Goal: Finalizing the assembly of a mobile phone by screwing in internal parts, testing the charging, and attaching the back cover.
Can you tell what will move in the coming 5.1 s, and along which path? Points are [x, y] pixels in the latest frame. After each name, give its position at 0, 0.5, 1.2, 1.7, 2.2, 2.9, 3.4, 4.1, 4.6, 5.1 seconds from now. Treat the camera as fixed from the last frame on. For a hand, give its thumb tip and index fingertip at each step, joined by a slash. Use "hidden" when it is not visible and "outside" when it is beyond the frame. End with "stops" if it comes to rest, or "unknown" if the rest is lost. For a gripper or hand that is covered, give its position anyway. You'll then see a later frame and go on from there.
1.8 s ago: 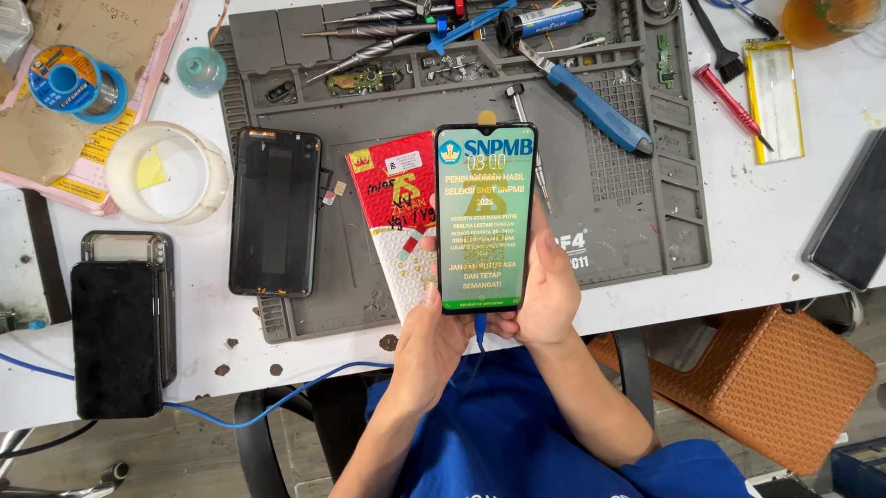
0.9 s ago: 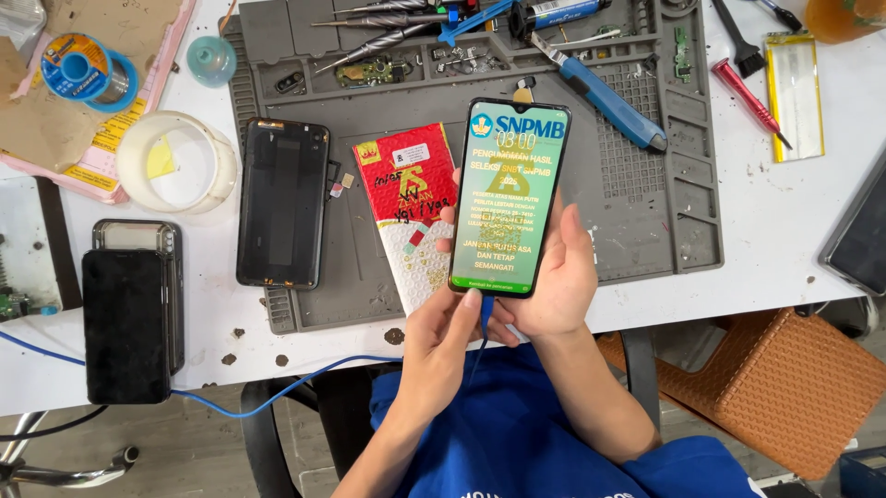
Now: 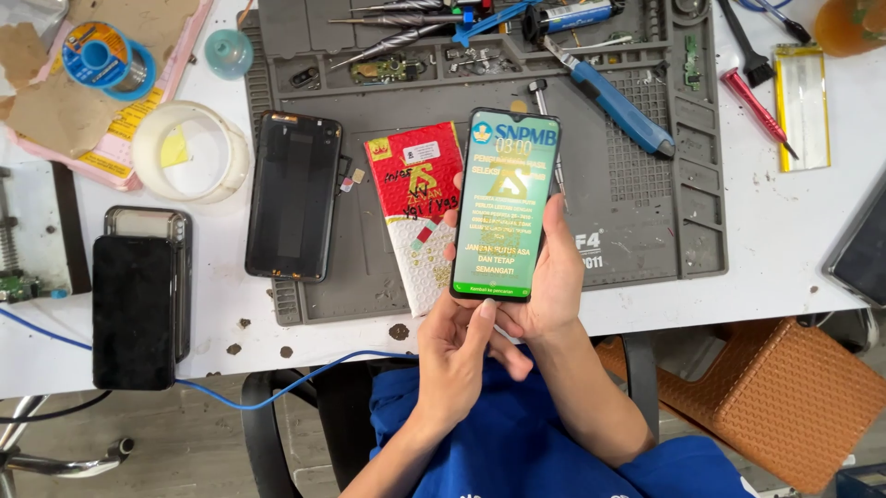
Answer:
smartphone with exposed battery: [504, 205] [606, 153] [521, 187] [530, 197] [546, 191] [513, 171] [481, 201] [486, 210] stops
black and blue Vivo back cover: [293, 195] [293, 195] [293, 195] [293, 195] [293, 195] [293, 195] [293, 195] [292, 193] [289, 198] [515, 221]
red and white padded packet: [422, 217] [422, 217] [422, 217] [434, 209] [495, 190] [474, 185] [451, 209] [455, 227] stops
blue charging cable: [263, 403] [33, 394] stops
left hand: [489, 303]/[496, 308] [422, 365]/[424, 359] [306, 300]/[307, 275] [445, 226]/[395, 218] [503, 226]/[497, 200] [480, 225]/[483, 199] [454, 226]/[449, 223] [330, 241]/[260, 210] [307, 246]/[296, 253] [530, 304]/[513, 279]
right hand: [557, 196]/[465, 183] [664, 167]/[589, 109] [571, 179]/[501, 147] [581, 195]/[514, 160] [577, 214]/[560, 158] [489, 213]/[503, 153] [457, 252]/[472, 185] [500, 283]/[506, 223] [488, 260]/[472, 232] [502, 270]/[527, 177]

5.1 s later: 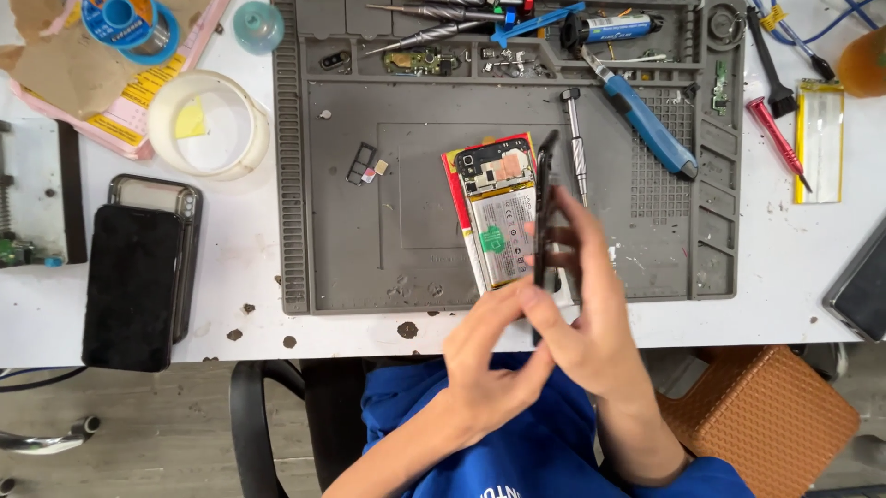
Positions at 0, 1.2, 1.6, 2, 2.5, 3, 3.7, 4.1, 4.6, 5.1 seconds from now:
smartphone with exposed battery: [504, 219] [510, 213] [529, 223] [532, 226] [516, 227] [483, 236] [524, 248] [494, 355] [511, 247] [530, 229]
black and blue Vivo back cover: [541, 235] [510, 214] [527, 224] [531, 226] [516, 227] [483, 239] [523, 248] [493, 360] [520, 248] [531, 232]
red and white padded packet: [473, 232] [469, 219] [486, 228] [484, 229] [471, 222] [459, 198] [477, 229] [465, 338] [490, 227] [517, 201]
left hand: [549, 320]/[536, 294] [500, 228]/[460, 213] [517, 229]/[481, 193] [518, 235]/[493, 205] [490, 221]/[487, 204] [483, 198]/[493, 190] [512, 240]/[506, 228] [491, 354]/[493, 343] [463, 232]/[497, 236] [526, 226]/[499, 215]
right hand: [528, 284]/[558, 193] [506, 246]/[504, 191] [517, 255]/[545, 188] [515, 264]/[573, 180] [485, 288]/[571, 183] [533, 189]/[530, 136] [557, 197]/[574, 158] [537, 334]/[527, 304] [571, 242]/[555, 230] [589, 200]/[566, 173]

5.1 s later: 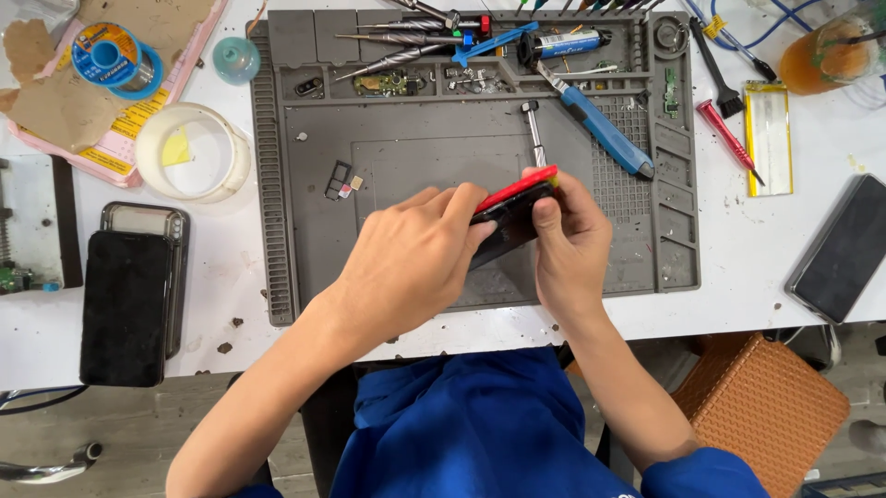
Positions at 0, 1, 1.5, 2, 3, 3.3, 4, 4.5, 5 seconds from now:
smartphone with exposed battery: [493, 232] [472, 254] [500, 235] [479, 241] [455, 248] [458, 242] [475, 295] [479, 273] [477, 271]
black and blue Vivo back cover: [496, 235] [472, 256] [500, 237] [479, 244] [455, 251] [458, 243] [475, 295] [479, 273] [477, 271]
red and white padded packet: [482, 208] [462, 218] [455, 232] [452, 230] [447, 234] [450, 230] [441, 273] [436, 261] [433, 263]
left hand: [490, 230]/[465, 221] [473, 237]/[474, 219] [452, 252]/[481, 231] [464, 257]/[461, 229] [403, 277]/[398, 244] [399, 269]/[398, 245] [467, 296]/[479, 282] [461, 242]/[460, 246] [457, 244]/[458, 236]
right hand: [544, 203]/[527, 180] [523, 200]/[518, 182] [521, 230]/[536, 221] [525, 227]/[533, 220] [517, 231]/[533, 221] [513, 227]/[524, 205] [480, 225]/[476, 196] [511, 196]/[498, 188] [501, 184]/[486, 181]

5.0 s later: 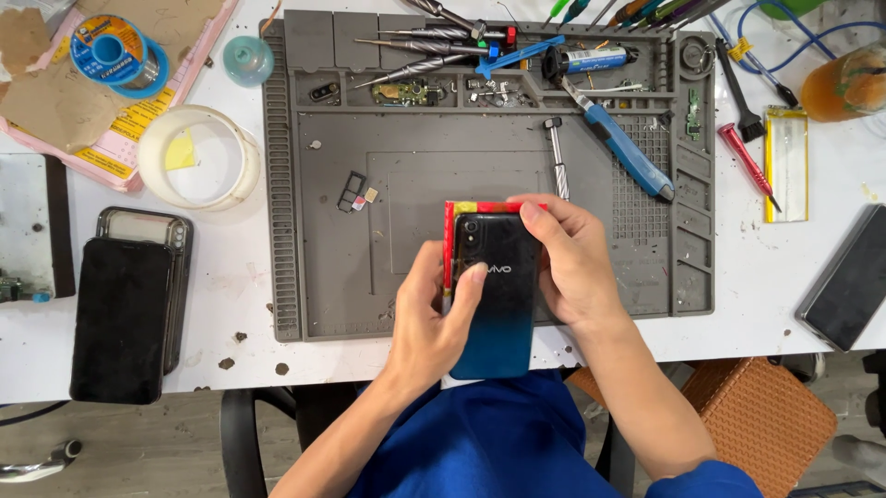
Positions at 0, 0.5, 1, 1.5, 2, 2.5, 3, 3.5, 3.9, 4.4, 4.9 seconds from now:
smartphone with exposed battery: [494, 295] [501, 305] [471, 270] [461, 272] [486, 253] [459, 232] [447, 236] [437, 271] [444, 301] [470, 313] [465, 318]
black and blue Vivo back cover: [494, 295] [501, 305] [471, 270] [461, 272] [486, 253] [459, 232] [447, 236] [437, 272] [444, 304] [470, 316] [464, 321]
red and white padded packet: [448, 284] [457, 292] [419, 256] [413, 264] [498, 229] [466, 184] [452, 188] [448, 231] [448, 282] [479, 299] [474, 304]
left hand: [476, 267]/[476, 258] [496, 283]/[487, 280] [439, 250]/[450, 241] [427, 261]/[437, 243] [446, 255]/[437, 223] [446, 246]/[434, 234] [446, 250]/[432, 237] [443, 280]/[407, 254] [447, 313]/[417, 290] [464, 324]/[451, 303] [456, 327]/[447, 305]
right hand: [523, 206]/[505, 200] [485, 233]/[484, 228] [505, 227]/[490, 209] [485, 235]/[478, 223] [512, 265]/[516, 229] [511, 267]/[554, 163] [511, 267]/[518, 244] [546, 249]/[540, 234] [541, 267]/[527, 247] [522, 309]/[526, 286] [539, 323]/[533, 283]

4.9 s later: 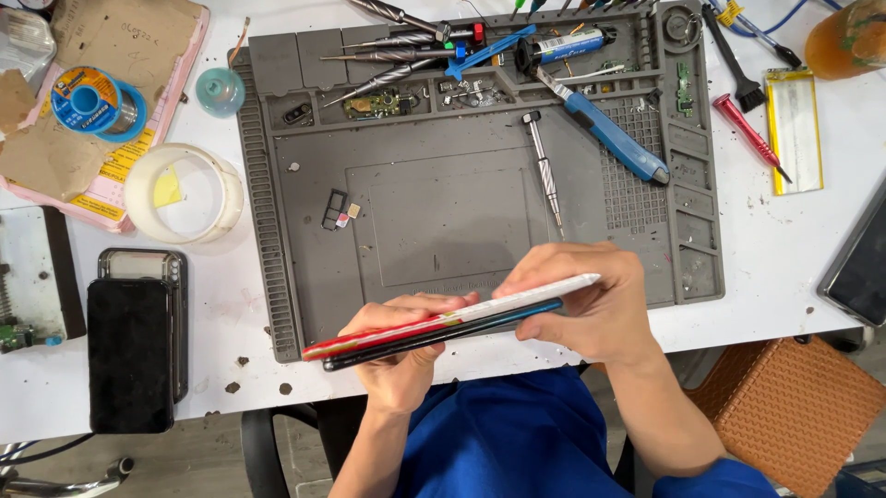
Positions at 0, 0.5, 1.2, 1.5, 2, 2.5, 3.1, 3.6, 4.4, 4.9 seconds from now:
smartphone with exposed battery: [443, 333] [475, 290] [480, 370] [474, 363] [459, 376] [457, 345] [474, 200] [472, 197] [484, 251] [491, 249]
black and blue Vivo back cover: [443, 336] [475, 290] [480, 371] [474, 365] [459, 377] [457, 347] [474, 203] [472, 198] [484, 253] [491, 252]
red and white padded packet: [451, 318] [477, 244] [500, 348] [495, 343] [476, 350] [468, 319] [478, 183] [472, 183] [487, 237] [491, 240]
left hand: [436, 343]/[425, 321] [440, 303]/[430, 295] [471, 373]/[456, 352] [467, 366]/[448, 347] [468, 377]/[427, 351] [461, 345]/[417, 327] [465, 220]/[436, 193] [462, 220]/[446, 189] [471, 251]/[450, 251] [411, 261]/[454, 259]
right hand: [517, 333]/[512, 291] [530, 259]/[543, 249] [527, 361]/[532, 336] [522, 353]/[526, 328] [548, 355]/[530, 331] [541, 328]/[521, 278] [535, 187]/[529, 168] [524, 189]/[517, 168] [512, 246]/[531, 226] [506, 252]/[537, 233]

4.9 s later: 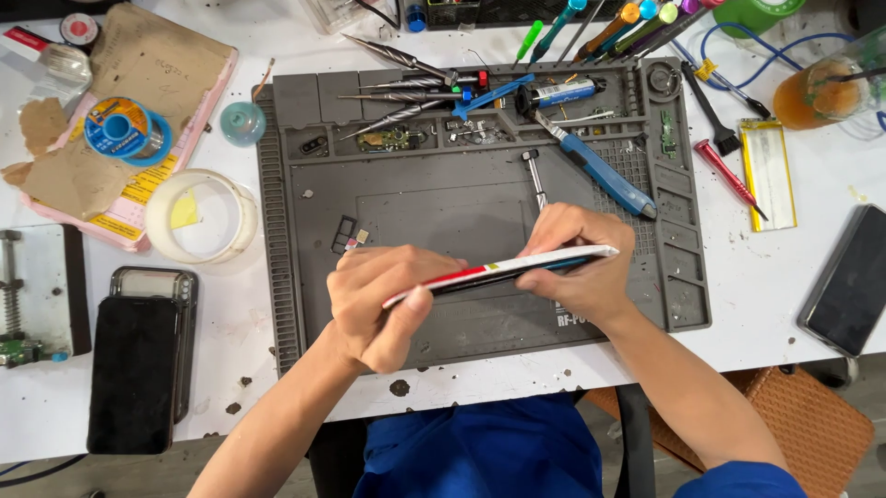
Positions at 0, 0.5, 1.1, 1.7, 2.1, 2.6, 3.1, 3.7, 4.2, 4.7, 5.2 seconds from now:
smartphone with exposed battery: [496, 275] [457, 226] [485, 192] [459, 188] [515, 215] [514, 217] [542, 200] [550, 194] [465, 256] [479, 235] [498, 230]
black and blue Vivo back cover: [496, 278] [457, 226] [485, 192] [459, 188] [515, 215] [514, 217] [542, 200] [550, 194] [465, 256] [479, 235] [498, 230]
red and white padded packet: [496, 267] [456, 173] [487, 143] [417, 207] [466, 219] [466, 221] [493, 190] [500, 177] [415, 264] [432, 236] [448, 227]
left hand: [424, 285]/[462, 284] [383, 167]/[410, 201] [385, 178]/[410, 154] [447, 215]/[420, 161] [501, 264]/[496, 226] [506, 287]/[485, 220] [493, 268]/[494, 245] [518, 285]/[503, 285] [420, 183]/[418, 215] [393, 145]/[402, 136] [484, 259]/[466, 217]
right hand: [509, 279]/[537, 262] [545, 203]/[533, 228] [567, 176]/[547, 168] [496, 264]/[493, 193] [522, 213]/[504, 195] [533, 210]/[513, 194] [555, 202]/[545, 168] [553, 212]/[543, 174] [462, 260]/[460, 231] [481, 231]/[473, 212] [488, 231]/[489, 201]

